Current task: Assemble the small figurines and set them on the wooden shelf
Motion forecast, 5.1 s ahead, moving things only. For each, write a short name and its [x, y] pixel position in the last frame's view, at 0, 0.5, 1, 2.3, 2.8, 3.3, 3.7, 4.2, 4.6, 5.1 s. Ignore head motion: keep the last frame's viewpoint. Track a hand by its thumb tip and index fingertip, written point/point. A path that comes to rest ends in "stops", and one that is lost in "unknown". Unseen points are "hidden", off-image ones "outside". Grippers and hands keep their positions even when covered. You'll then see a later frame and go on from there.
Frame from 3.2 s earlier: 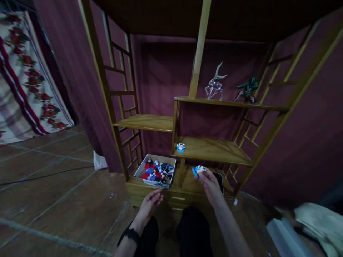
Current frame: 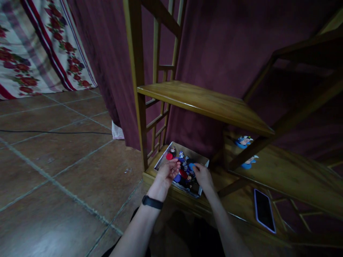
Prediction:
round blue base: [191, 166] [188, 168] [188, 169] [165, 159] [166, 159] [165, 159] [166, 159] [167, 159] [168, 159] [173, 162]
left hand: [177, 164]/[177, 160] [188, 170]/[186, 166] [189, 169]/[186, 165] [166, 160]/[163, 159] [166, 160]/[164, 159] [166, 160]/[164, 158] [167, 160]/[166, 157] [167, 160]/[166, 158] [169, 160]/[167, 157] [175, 163]/[173, 158]
right hand: [194, 167]/[192, 166] [193, 173]/[188, 168] [194, 168]/[192, 165] [191, 174]/[186, 167] [184, 180]/[177, 178] [182, 180]/[176, 174] [189, 178]/[188, 176] [180, 181]/[175, 176] [179, 180]/[178, 177] [188, 167]/[187, 165]

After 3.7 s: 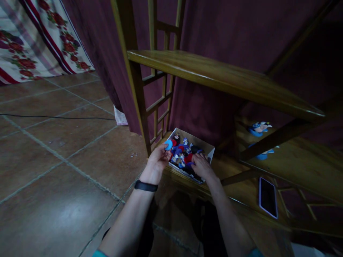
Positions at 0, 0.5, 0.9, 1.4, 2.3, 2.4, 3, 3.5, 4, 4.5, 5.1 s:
round blue base: [168, 145] [169, 146] [171, 146] [177, 149] [189, 151] [189, 151] [190, 153] [191, 154] [191, 154] [190, 151] [191, 150]
left hand: [169, 146]/[168, 144] [170, 146]/[168, 144] [172, 146]/[170, 143] [178, 150]/[177, 144] [194, 156]/[192, 149] [195, 156]/[192, 150] [191, 154]/[188, 152] [190, 155]/[189, 152] [191, 155]/[189, 152] [190, 154]/[188, 150] [192, 152]/[189, 150]
right hand: [193, 164]/[192, 162] [184, 167]/[178, 162] [183, 166]/[182, 163] [192, 154]/[191, 152] [195, 151]/[194, 147] [195, 151]/[194, 147] [194, 154]/[193, 148] [194, 155]/[192, 149] [195, 155]/[192, 149] [194, 155]/[193, 150] [197, 152]/[194, 147]

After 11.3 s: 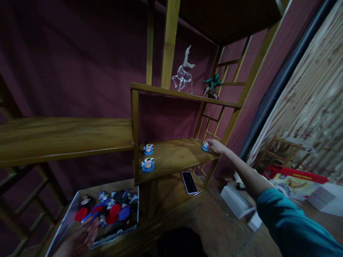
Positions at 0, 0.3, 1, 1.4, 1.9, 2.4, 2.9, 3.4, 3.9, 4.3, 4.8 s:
right hand: [208, 148]/[204, 146] [210, 150]/[205, 149] [209, 150]/[204, 146] [191, 187]/[186, 185] [119, 213]/[111, 214] [103, 228]/[91, 222] [127, 214]/[122, 202] [101, 223]/[86, 228] [113, 223]/[102, 227] [107, 218]/[99, 215] [101, 227]/[95, 216]

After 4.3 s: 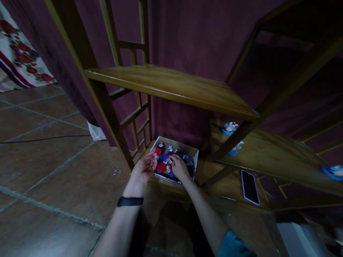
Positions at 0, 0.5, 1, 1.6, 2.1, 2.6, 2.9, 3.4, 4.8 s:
round blue base: hidden hidden hidden hidden [180, 156] [147, 153] [150, 154] [149, 154] [146, 154]
left hand: [154, 157]/[153, 152] [156, 158]/[155, 153] [154, 157]/[153, 152] [152, 157]/[151, 152] [160, 159]/[159, 154] [151, 154]/[149, 152] [151, 155]/[150, 153] [150, 155]/[150, 153] [146, 154]/[147, 153]
right hand: [173, 164]/[168, 158] [168, 167]/[166, 157] [178, 161]/[177, 158] [174, 163]/[177, 161] [182, 154]/[185, 155] [177, 162]/[174, 162] [177, 176]/[173, 174] [187, 178]/[184, 181] [169, 163]/[166, 156]

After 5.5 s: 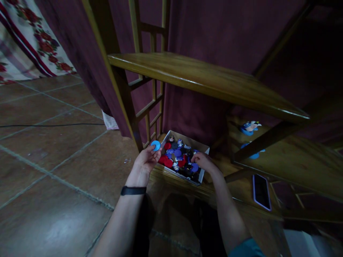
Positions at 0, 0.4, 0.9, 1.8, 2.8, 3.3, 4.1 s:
round blue base: [155, 146] [157, 147] [156, 147] [159, 146] [167, 148] [183, 156] [188, 157]
left hand: [156, 147]/[156, 145] [157, 147]/[158, 145] [156, 147]/[157, 145] [159, 148]/[160, 145] [167, 150]/[165, 147] [182, 157]/[180, 155] [188, 158]/[187, 157]
right hand: [196, 161]/[191, 163] [175, 168]/[165, 163] [179, 159]/[172, 157] [191, 154]/[190, 150] [193, 163]/[193, 158] [198, 158]/[195, 154] [194, 156]/[194, 153]

